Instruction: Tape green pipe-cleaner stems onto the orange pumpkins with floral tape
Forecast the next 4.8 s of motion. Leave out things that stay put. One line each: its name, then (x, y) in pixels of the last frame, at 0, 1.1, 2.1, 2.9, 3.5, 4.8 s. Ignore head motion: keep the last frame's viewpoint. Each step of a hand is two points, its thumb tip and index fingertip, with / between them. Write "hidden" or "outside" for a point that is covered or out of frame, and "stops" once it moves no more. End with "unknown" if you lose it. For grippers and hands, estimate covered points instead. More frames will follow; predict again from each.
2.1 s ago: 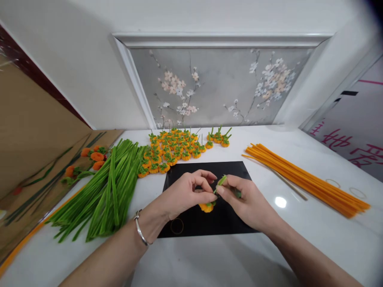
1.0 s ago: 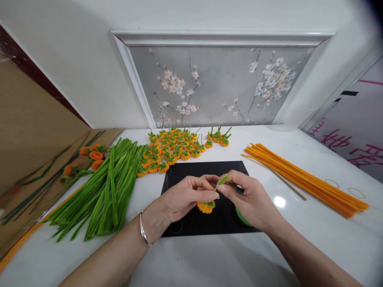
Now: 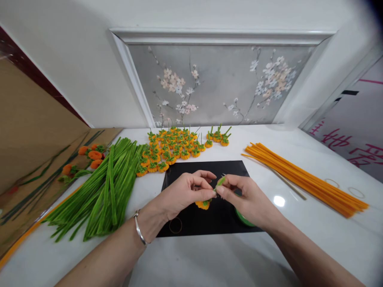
left hand: (218, 196)/(215, 202) (217, 195)/(216, 198) (218, 192)/(221, 199) (217, 194)/(211, 195) (218, 195)/(219, 199) (218, 194)/(219, 199)
right hand: (218, 188)/(228, 199) (217, 185)/(217, 193) (219, 185)/(218, 193) (219, 185)/(217, 189) stops

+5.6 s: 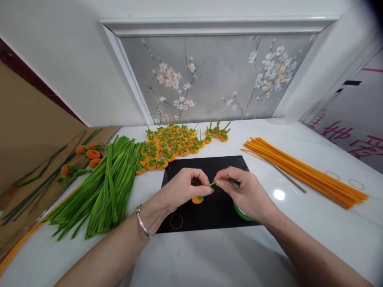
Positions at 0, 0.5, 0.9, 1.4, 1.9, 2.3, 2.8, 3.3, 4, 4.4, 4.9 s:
orange pipe-cleaner pumpkin with green stem: (197, 199) (199, 202) (197, 201) (196, 200) (193, 206) (190, 200) (192, 206) (196, 205) (195, 206) (193, 203) (193, 207)
left hand: (216, 192)/(208, 190) (216, 186)/(215, 181) (217, 191)/(214, 182) (216, 191)/(212, 179) (217, 191)/(217, 192) (212, 183)/(212, 186) (215, 189)/(217, 192) (214, 196)/(219, 200) (215, 192)/(218, 199) (213, 191)/(210, 194) (216, 194)/(215, 183)
right hand: (220, 181)/(215, 183) (219, 181)/(213, 187) (218, 182)/(213, 183) (218, 183)/(212, 184) (220, 186)/(215, 183) (221, 189)/(214, 180) (215, 184)/(221, 197) (217, 184)/(219, 196) (220, 185)/(217, 194) (219, 186)/(215, 190) (219, 187)/(210, 194)

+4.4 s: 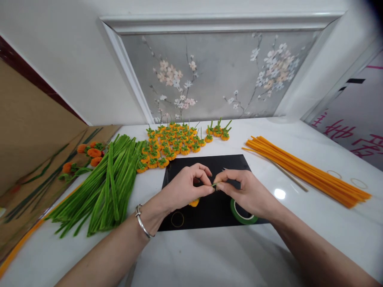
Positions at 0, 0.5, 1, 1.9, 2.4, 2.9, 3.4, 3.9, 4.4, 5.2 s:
orange pipe-cleaner pumpkin with green stem: (194, 202) (194, 205) (192, 201) (205, 207) (210, 215) (202, 216) (201, 219) (202, 212) (196, 201) (192, 206)
small metal thread snips: (227, 170) (227, 170) (231, 172) (236, 174) (225, 194) (218, 216) (216, 209) (229, 191) (242, 167) (247, 172)
left hand: (214, 190)/(211, 193) (217, 193)/(216, 181) (215, 186)/(217, 183) (215, 183)/(210, 180) (216, 187)/(212, 184) (212, 188)/(211, 183) (213, 192)/(211, 191) (213, 186)/(212, 182) (208, 185)/(209, 178) (210, 188)/(219, 182)
right hand: (221, 185)/(216, 188) (220, 186)/(211, 192) (220, 182)/(217, 183) (242, 177)/(240, 173) (224, 201)/(225, 212) (218, 201)/(211, 213) (215, 195)/(211, 209) (231, 183)/(220, 191) (245, 170)/(240, 166) (209, 179)/(217, 189)

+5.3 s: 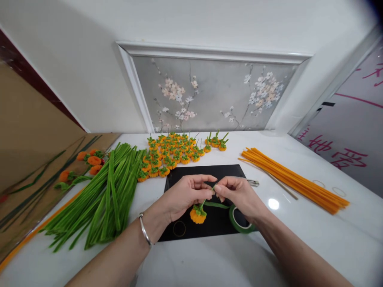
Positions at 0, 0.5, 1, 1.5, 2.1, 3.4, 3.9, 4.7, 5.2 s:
left hand: (214, 196)/(219, 183) (215, 194)/(215, 178) (217, 197)/(216, 180) (211, 192)/(217, 188) (218, 190)/(217, 203) (214, 192)/(219, 196) (212, 194)/(218, 199) (213, 193)/(215, 199) (219, 197)/(219, 200)
right hand: (214, 186)/(219, 196) (219, 188)/(211, 179) (220, 186)/(215, 192) (222, 190)/(219, 196) (224, 188)/(219, 194) (224, 189)/(221, 196) (221, 191)/(224, 202) (221, 189)/(224, 200) (223, 188)/(226, 199)

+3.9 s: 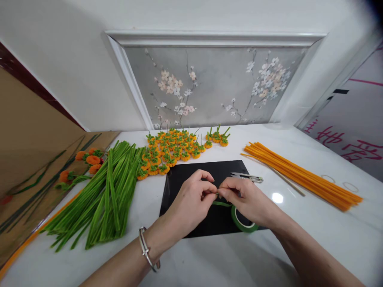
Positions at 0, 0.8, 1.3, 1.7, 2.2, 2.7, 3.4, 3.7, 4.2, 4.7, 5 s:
left hand: (212, 193)/(218, 198) (213, 192)/(215, 199) (220, 197)/(219, 200) (214, 193)/(217, 203) (212, 194)/(216, 202) (217, 197)/(218, 209) (213, 195)/(212, 207) (216, 195)/(217, 203) (215, 197)/(216, 204) (218, 199)/(217, 212) (213, 193)/(216, 205)
right hand: (221, 190)/(225, 201) (221, 187)/(225, 199) (223, 187)/(226, 198) (224, 187)/(217, 179) (222, 189)/(226, 203) (221, 191)/(223, 201) (217, 186)/(228, 202) (227, 176)/(219, 187) (219, 190)/(222, 199) (221, 192)/(222, 203) (219, 189)/(227, 201)

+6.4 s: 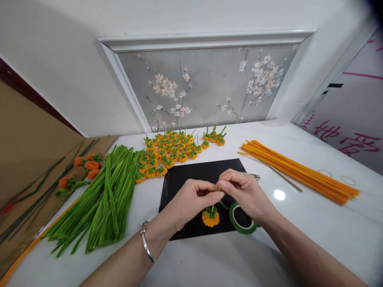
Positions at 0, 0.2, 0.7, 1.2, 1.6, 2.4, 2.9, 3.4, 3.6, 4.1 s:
orange pipe-cleaner pumpkin with green stem: (211, 217) (206, 215) (206, 211) (149, 186) (147, 184) (143, 186) stops
roll of green floral tape: (243, 218) (243, 218) (243, 218) (243, 218) (243, 218) (243, 219) (247, 204) (244, 206) stops
left hand: (224, 194)/(225, 203) (223, 194)/(221, 202) (222, 193)/(219, 197) (149, 174)/(152, 177) (146, 175)/(149, 176) (126, 185)/(102, 171) (172, 184)/(165, 165) (190, 156)/(202, 171) (187, 156)/(202, 170) (192, 163)/(198, 172)
right hand: (220, 181)/(220, 190) (217, 182)/(220, 192) (218, 182)/(212, 180) (224, 182)/(215, 180) (223, 183)/(214, 180) (243, 207)/(237, 209) (252, 194)/(244, 193) (248, 177)/(226, 165) (228, 164)/(217, 158) (215, 135)/(211, 134)

